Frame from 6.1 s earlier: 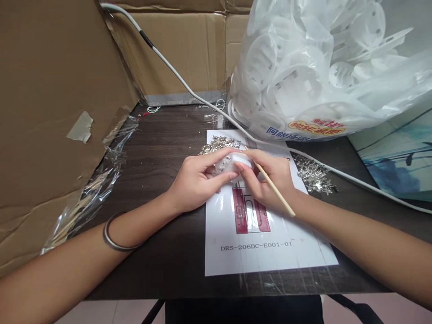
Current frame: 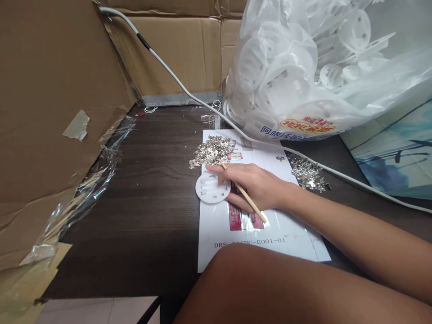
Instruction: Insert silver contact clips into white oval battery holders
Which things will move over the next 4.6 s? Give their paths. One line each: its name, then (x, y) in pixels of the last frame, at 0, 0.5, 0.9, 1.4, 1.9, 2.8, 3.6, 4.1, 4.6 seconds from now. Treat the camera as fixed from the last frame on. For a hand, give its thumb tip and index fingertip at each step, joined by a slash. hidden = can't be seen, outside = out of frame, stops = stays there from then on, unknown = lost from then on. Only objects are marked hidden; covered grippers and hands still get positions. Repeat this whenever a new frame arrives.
white oval battery holder: (213, 187) (213, 187) (214, 173) (214, 153) (195, 147) (199, 152) (199, 148) stops
wooden stick: (244, 193) (245, 195) (251, 185) (261, 169) (243, 143) (232, 158) (235, 153) (229, 158) (231, 156)

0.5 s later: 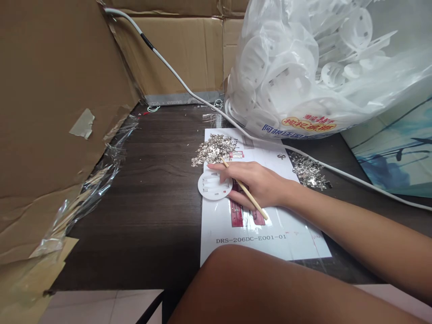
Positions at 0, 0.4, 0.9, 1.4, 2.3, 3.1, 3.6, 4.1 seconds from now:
white oval battery holder: (215, 184) (215, 170) (216, 150) (197, 145) (200, 150) (201, 146) stops
wooden stick: (246, 192) (251, 182) (261, 165) (244, 141) (233, 156) (236, 152) (230, 156) (232, 154)

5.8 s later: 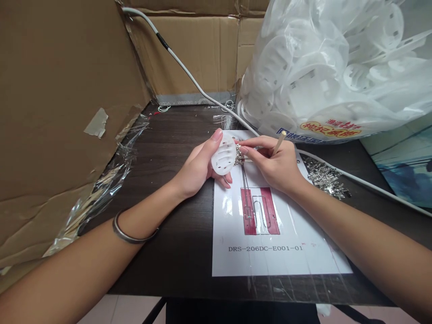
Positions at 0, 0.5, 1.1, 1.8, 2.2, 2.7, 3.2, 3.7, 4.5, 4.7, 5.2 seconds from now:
white oval battery holder: (223, 154) (226, 156) (228, 159) (229, 160) (228, 159) (227, 159) (228, 162) (227, 163) (227, 164) (229, 166) (228, 171)
wooden stick: (277, 145) (284, 138) (269, 142) (265, 142) (265, 141) (264, 141) (262, 145) (260, 146) (270, 135) (282, 142) (279, 144)
silver contact clip: (238, 147) (240, 147) (237, 152) (236, 151) (235, 151) (235, 151) (236, 155) (236, 156) hidden hidden hidden
left hand: (225, 124)/(243, 148) (230, 123)/(248, 147) (236, 132)/(244, 155) (232, 126)/(245, 157) (227, 125)/(249, 151) (228, 127)/(251, 147) (220, 126)/(251, 153) (219, 127)/(250, 157) (227, 132)/(245, 155) (236, 135)/(241, 150) (231, 140)/(237, 170)
right hand: (241, 149)/(236, 147) (241, 147)/(244, 146) (232, 157)/(244, 158) (235, 153)/(243, 157) (234, 156)/(244, 157) (231, 158)/(243, 159) (234, 162)/(247, 165) (232, 163)/(244, 167) (248, 138)/(246, 154) (277, 116)/(254, 146) (245, 149)/(250, 150)

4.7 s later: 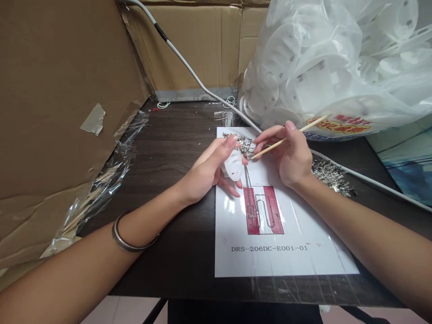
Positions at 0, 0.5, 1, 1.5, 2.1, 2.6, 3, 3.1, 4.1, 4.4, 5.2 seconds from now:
white oval battery holder: (232, 164) (230, 169) (231, 164) (236, 160) (241, 162) (234, 163) hidden hidden (240, 179) stops
wooden stick: (288, 138) (285, 140) (282, 139) (289, 138) (272, 166) (272, 167) (288, 142) stops
left hand: (239, 131)/(243, 147) (234, 136)/(240, 167) (236, 134)/(236, 155) (248, 145)/(243, 152) (259, 185)/(256, 162) (256, 188)/(256, 166) unknown
right hand: (283, 111)/(257, 143) (249, 145)/(253, 147) (250, 143)/(255, 147) (254, 131)/(251, 140) (236, 186)/(230, 150) (243, 188)/(228, 140) (256, 133)/(252, 144) (255, 136)/(252, 144) (249, 143)/(253, 159) (250, 143)/(254, 157) (252, 138)/(254, 157)

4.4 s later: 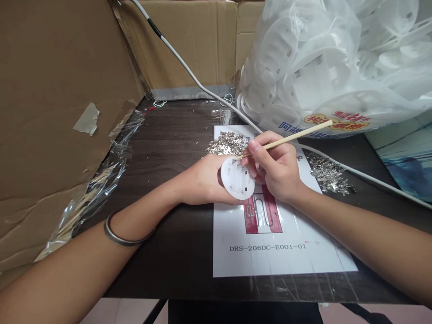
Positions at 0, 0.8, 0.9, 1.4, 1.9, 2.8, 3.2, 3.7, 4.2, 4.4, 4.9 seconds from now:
left hand: (246, 204)/(250, 181) (248, 203)/(248, 180) (248, 204)/(249, 180) (247, 203)/(245, 183) (247, 203)/(246, 183) (247, 205)/(244, 184) (248, 206)/(242, 186) (246, 207)/(238, 187) (246, 206)/(239, 188) (245, 204)/(244, 185) (245, 204)/(240, 185)
right hand: (246, 143)/(252, 156) (248, 137)/(251, 157) (247, 139)/(251, 157) (237, 145)/(245, 160) (245, 141)/(248, 160) (240, 143)/(247, 161) (235, 147)/(246, 160) (233, 151)/(244, 167) (234, 149)/(244, 166) (242, 146)/(248, 162) (240, 147)/(246, 164)

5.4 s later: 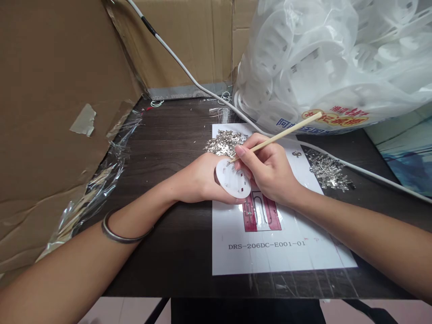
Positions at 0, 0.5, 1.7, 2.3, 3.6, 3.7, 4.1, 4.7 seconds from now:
left hand: (243, 202)/(235, 186) (243, 203)/(235, 187) (241, 203)/(245, 184) (241, 203)/(242, 184) (243, 204)/(237, 185) (242, 205)/(237, 186) (242, 206)/(235, 186) (242, 203)/(230, 188)
right hand: (229, 145)/(241, 165) (227, 146)/(241, 167) (237, 143)/(245, 158) (239, 144)/(245, 160) (236, 145)/(244, 165) (236, 146)/(243, 165) (238, 144)/(244, 165) (228, 150)/(239, 169)

